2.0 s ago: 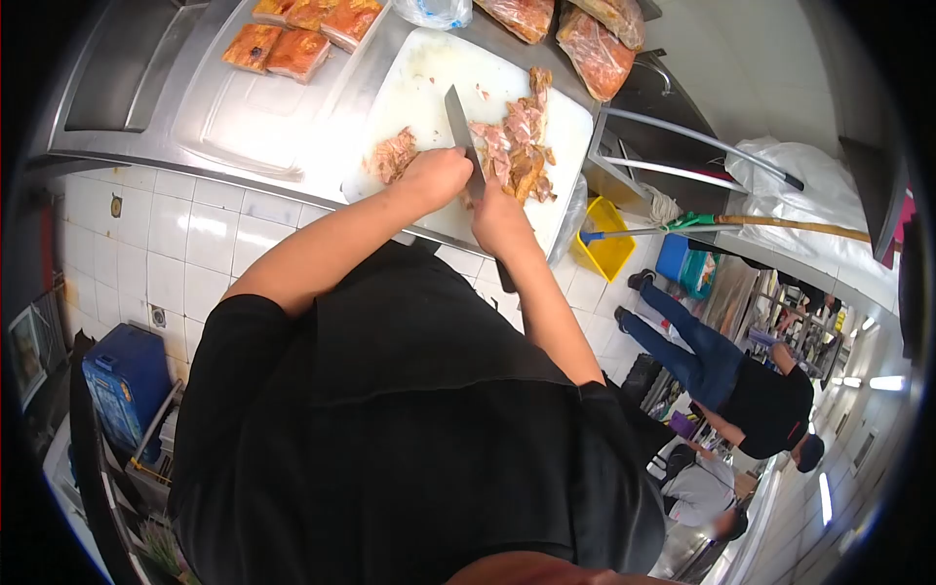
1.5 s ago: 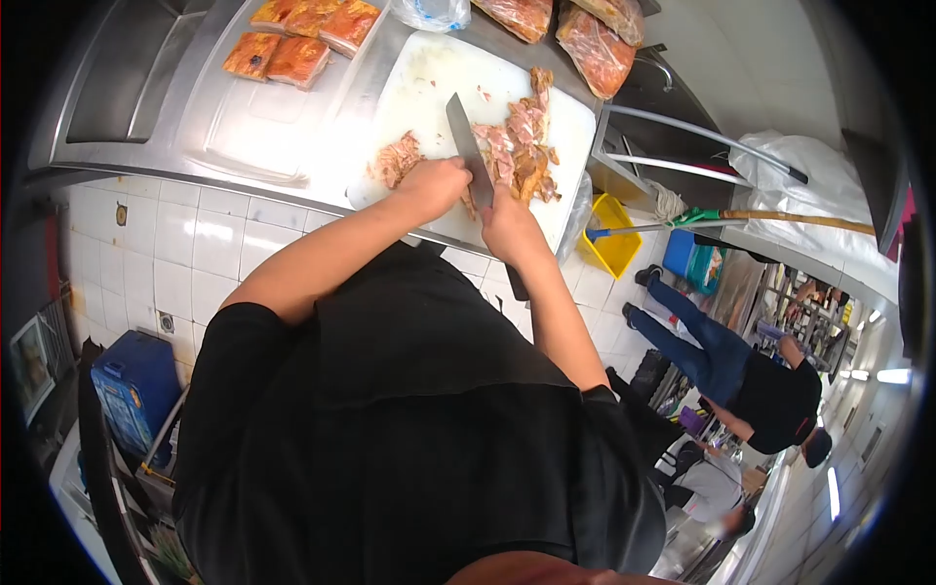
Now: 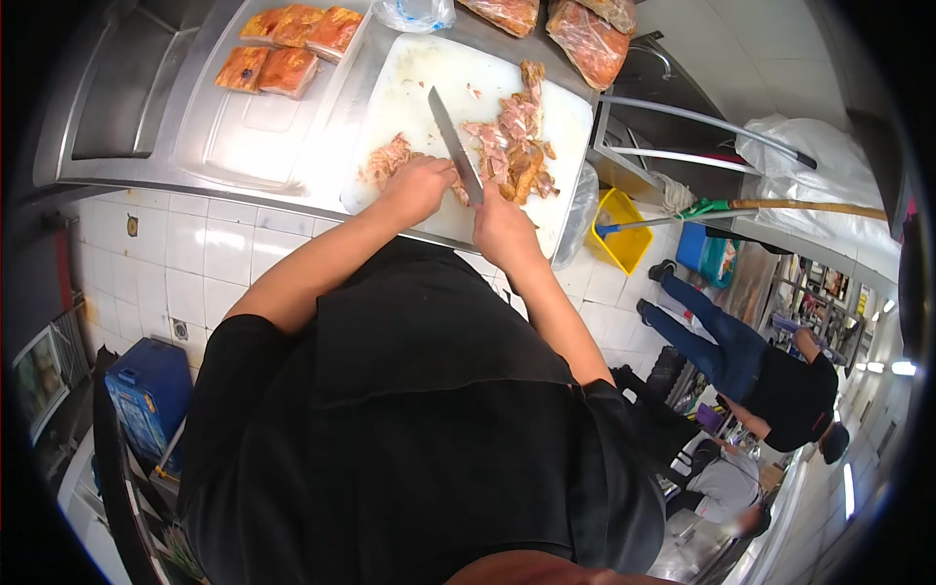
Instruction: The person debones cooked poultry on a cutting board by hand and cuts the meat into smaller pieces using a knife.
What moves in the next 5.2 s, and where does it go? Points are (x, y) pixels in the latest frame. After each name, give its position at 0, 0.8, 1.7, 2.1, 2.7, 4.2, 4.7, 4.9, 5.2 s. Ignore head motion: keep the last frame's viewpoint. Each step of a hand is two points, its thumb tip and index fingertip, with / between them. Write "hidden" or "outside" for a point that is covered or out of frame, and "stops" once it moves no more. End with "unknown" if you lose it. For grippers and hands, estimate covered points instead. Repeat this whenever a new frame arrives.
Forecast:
large kitchen knife: (467, 170) (459, 163) (454, 161) (565, 169) (561, 215) (547, 219) (514, 208) (510, 204) (490, 198)
pink piece of poultry meat: hidden hidden hidden hidden (505, 158) (483, 121) (474, 202) stops
left hand: (441, 184)/(448, 183) (442, 190)/(447, 190) (437, 179)/(439, 178) (490, 207)/(495, 190) (484, 205)/(494, 191) (485, 116)/(483, 110) (465, 217)/(477, 199) (454, 195)/(470, 182) (460, 192)/(461, 190)
right hand: (483, 211)/(490, 190) (476, 206)/(483, 189) (466, 198)/(478, 183) (559, 207)/(571, 194) (552, 245)/(564, 232) (545, 256)/(553, 245) (520, 240)/(524, 232) (517, 240)/(524, 230) (504, 237)/(504, 221)

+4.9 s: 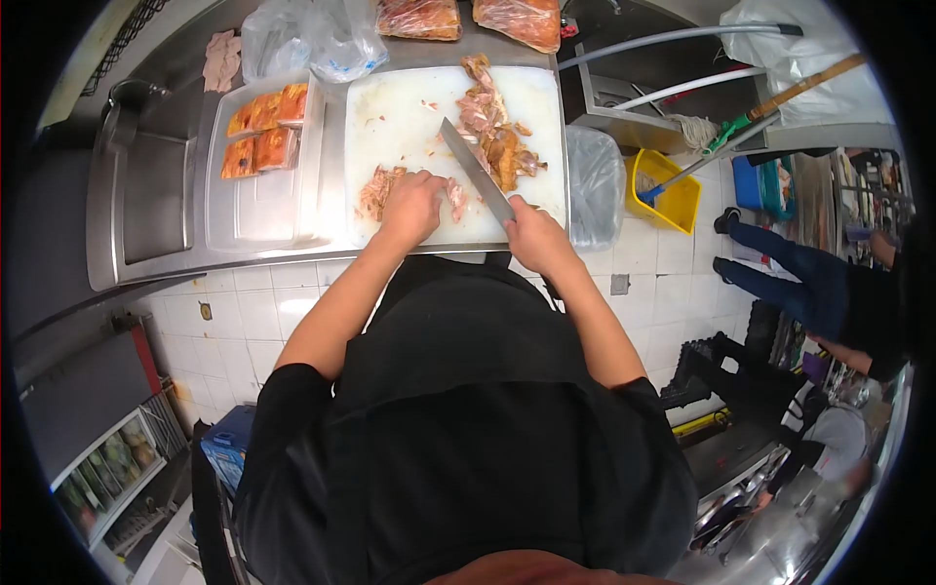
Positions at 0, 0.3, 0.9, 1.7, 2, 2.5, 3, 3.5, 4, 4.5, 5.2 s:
large kitchen knife: (488, 192) (469, 193) (448, 173) (451, 178) (454, 167) (518, 163) (546, 170) (544, 176) (529, 184) (472, 191) (451, 178)
browned piece of poultry meat: hidden hidden hidden hidden hidden hidden (488, 169) (479, 167) (463, 198) (457, 201) (456, 200)
left hand: (436, 202)/(447, 185) (446, 198)/(447, 196) (440, 195)/(444, 194) (439, 197)/(441, 196) (436, 199)/(440, 195) (454, 208)/(455, 198) (487, 178)/(478, 163) (471, 176)/(473, 155) (453, 189)/(455, 189) (446, 202)/(450, 191) (443, 194)/(443, 194)
right hand: (508, 224)/(513, 212) (494, 225)/(492, 210) (464, 212)/(472, 200) (463, 208)/(471, 200) (462, 194)/(472, 183) (523, 197)/(534, 189) (551, 212)/(560, 205) (550, 217)/(559, 209) (538, 223)/(545, 212) (496, 223)/(497, 211) (476, 218)/(478, 203)

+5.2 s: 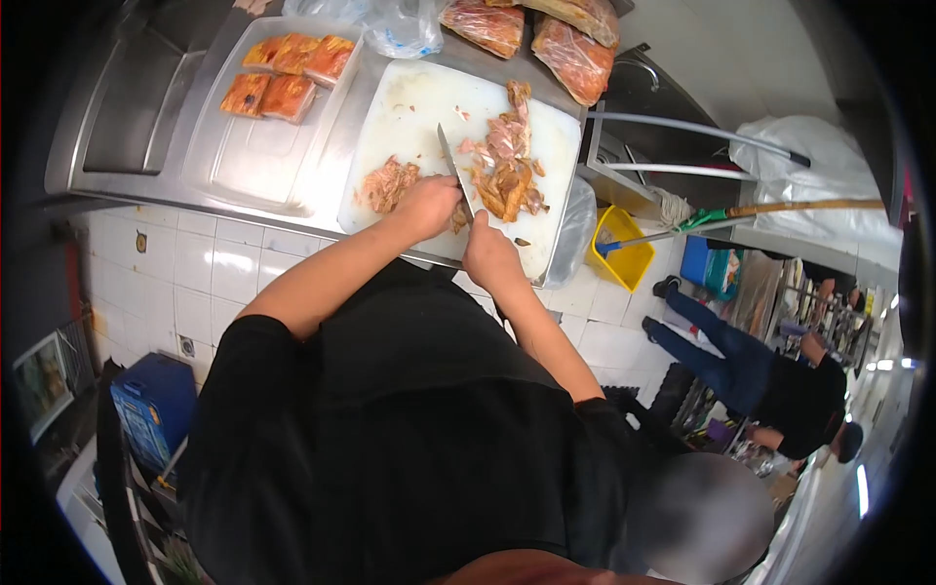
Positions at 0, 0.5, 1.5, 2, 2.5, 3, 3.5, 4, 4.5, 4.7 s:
large kitchen knife: (464, 195) (461, 186) (461, 190) (472, 189) (551, 218) (563, 236) (545, 235) (540, 240) (506, 235) (500, 232)
small scrap of poultry meat: hidden hidden hidden hidden (471, 147) (474, 144) (466, 157) (471, 177) (475, 197) (472, 204)
left hand: (449, 206)/(449, 206) (450, 205)/(450, 206) (444, 214)/(447, 210) (440, 206)/(440, 205) (428, 219)/(429, 212) (467, 148)/(462, 141) (459, 163)/(457, 151) (451, 143)/(448, 134) (451, 213)/(464, 207) (450, 216)/(463, 210)
right hand: (476, 240)/(481, 227) (473, 233)/(477, 221) (470, 231)/(476, 218) (473, 227)/(485, 215) (542, 253)/(549, 247) (558, 270)/(565, 261) (542, 271)/(549, 263) (538, 276)/(545, 267) (509, 268)/(516, 259) (505, 264)/(512, 256)

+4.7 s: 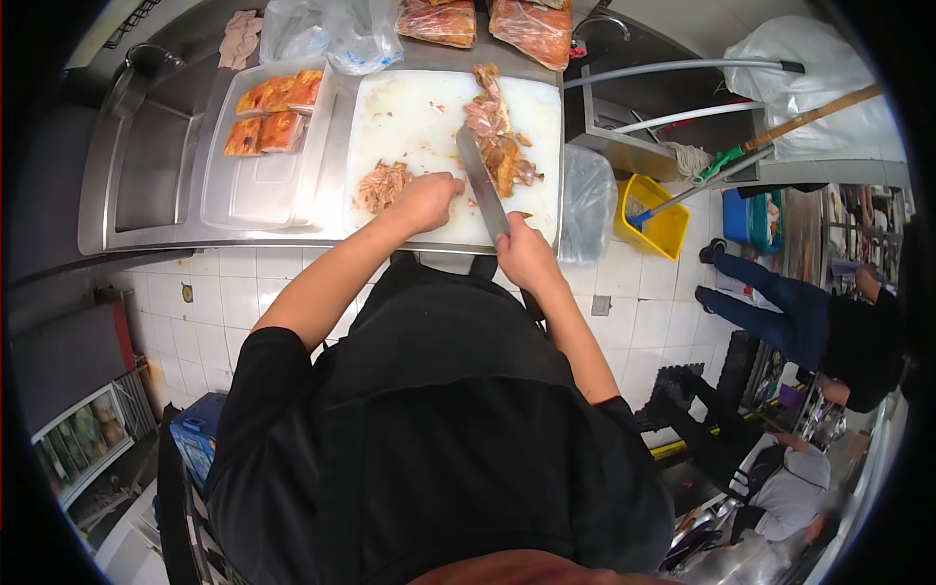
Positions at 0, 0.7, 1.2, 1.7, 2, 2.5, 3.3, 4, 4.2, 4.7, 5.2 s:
large kitchen knife: (490, 205) (475, 203) (453, 182) (452, 177) (482, 168) (524, 169) (569, 197) (500, 196) (476, 194) (463, 178) (458, 178)
pink piece of poultry meat: hidden hidden hidden hidden hidden hidden (488, 118) (469, 212) stops
left hand: (442, 203)/(454, 195) (442, 205)/(447, 205) (448, 206)/(447, 207) (440, 208)/(446, 205) (443, 204)/(447, 200) (433, 212)/(435, 210) (474, 129)/(492, 114) (445, 200)/(455, 184) (460, 220)/(464, 212) (454, 218)/(462, 210) (451, 218)/(456, 215)
right hand: (501, 236)/(509, 227) (490, 232)/(494, 220) (472, 224)/(476, 211) (466, 211)/(472, 200) (487, 199)/(497, 190) (528, 205)/(536, 200) (569, 236)/(576, 227) (511, 227)/(517, 220) (496, 229)/(498, 221) (486, 221)/(489, 211) (476, 222)/(481, 210)

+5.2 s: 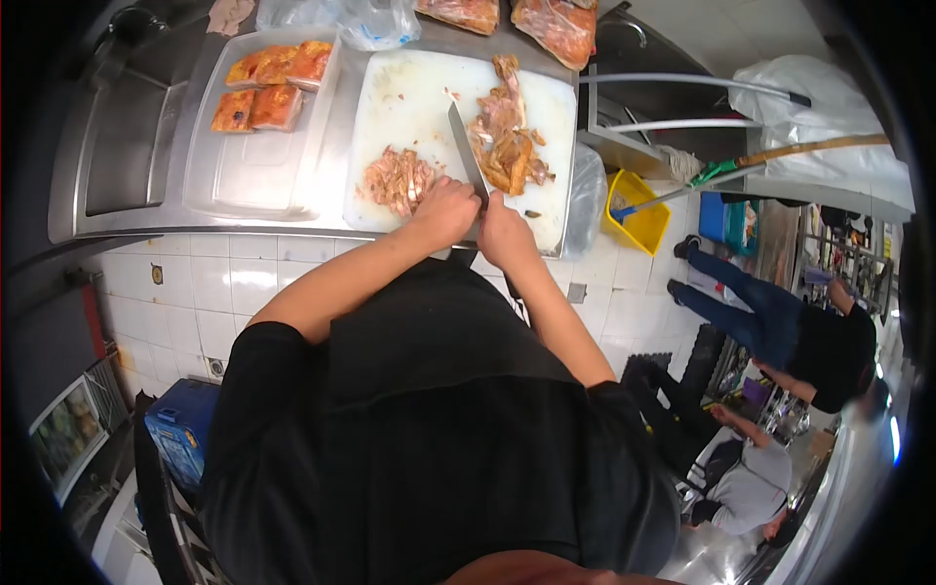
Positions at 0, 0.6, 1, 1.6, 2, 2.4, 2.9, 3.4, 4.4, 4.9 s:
large kitchen knife: (474, 174) (510, 177) (575, 186) (589, 203) (585, 216) (506, 214) (508, 214) (510, 218) (498, 195) (476, 160)
strip of poultry meat with skin: hidden hidden hidden (505, 110) (476, 91) (482, 206) (477, 209) (479, 207) (481, 195) (478, 194)
left hand: (463, 213)/(467, 211) (460, 216)/(462, 211) (462, 213)/(465, 207) (497, 120)/(496, 101) (472, 91)/(470, 98) (471, 203)/(479, 201) (460, 200)/(472, 189) stops
right hand: (490, 220)/(494, 208) (513, 213)/(523, 206) (570, 222)/(575, 216) (586, 241)/(592, 233) (584, 254)/(593, 241) (517, 244)/(520, 237) (521, 243)/(526, 236) (523, 246)/(527, 238) (517, 231)/(519, 217) (499, 209)/(499, 193)

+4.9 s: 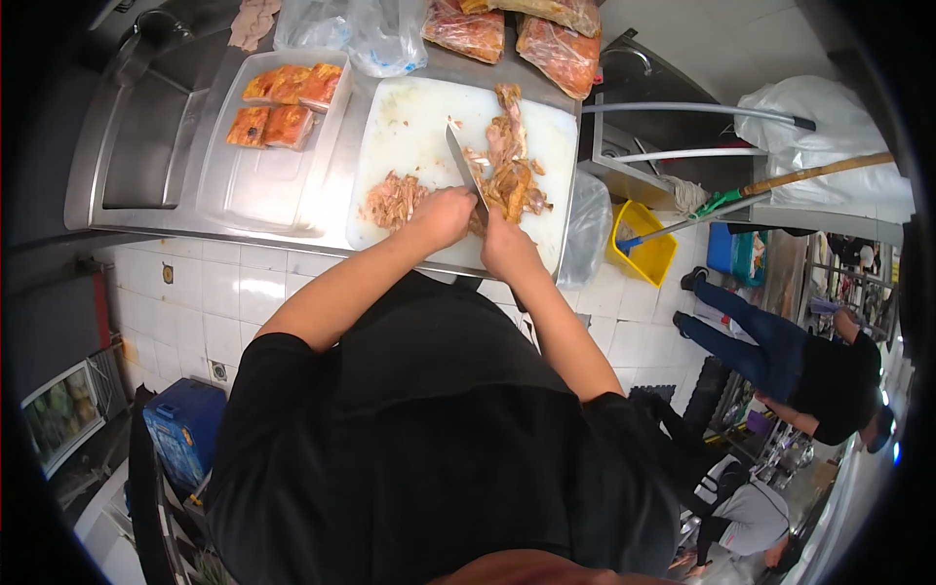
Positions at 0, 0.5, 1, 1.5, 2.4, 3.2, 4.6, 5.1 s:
large kitchen knife: (474, 187) (467, 183) (464, 184) (463, 188) (462, 195) (565, 223) (463, 241) (415, 240)
pile of chopped poultry meat: (393, 200) (393, 200) (393, 200) (393, 200) (393, 200) (393, 200) (416, 199) (406, 190)
left hand: (459, 222)/(463, 214) (461, 215)/(461, 214) (459, 218)/(458, 218) (452, 219)/(453, 218) (450, 230)/(449, 229) (472, 234)/(476, 226) (434, 220)/(416, 171) (415, 199)/(409, 165)
right hand: (494, 236)/(495, 221) (481, 234)/(484, 216) (477, 234)/(483, 217) (471, 235)/(477, 223) (470, 239)/(476, 227) (559, 259)/(567, 250) (461, 268)/(459, 261) (408, 265)/(407, 259)

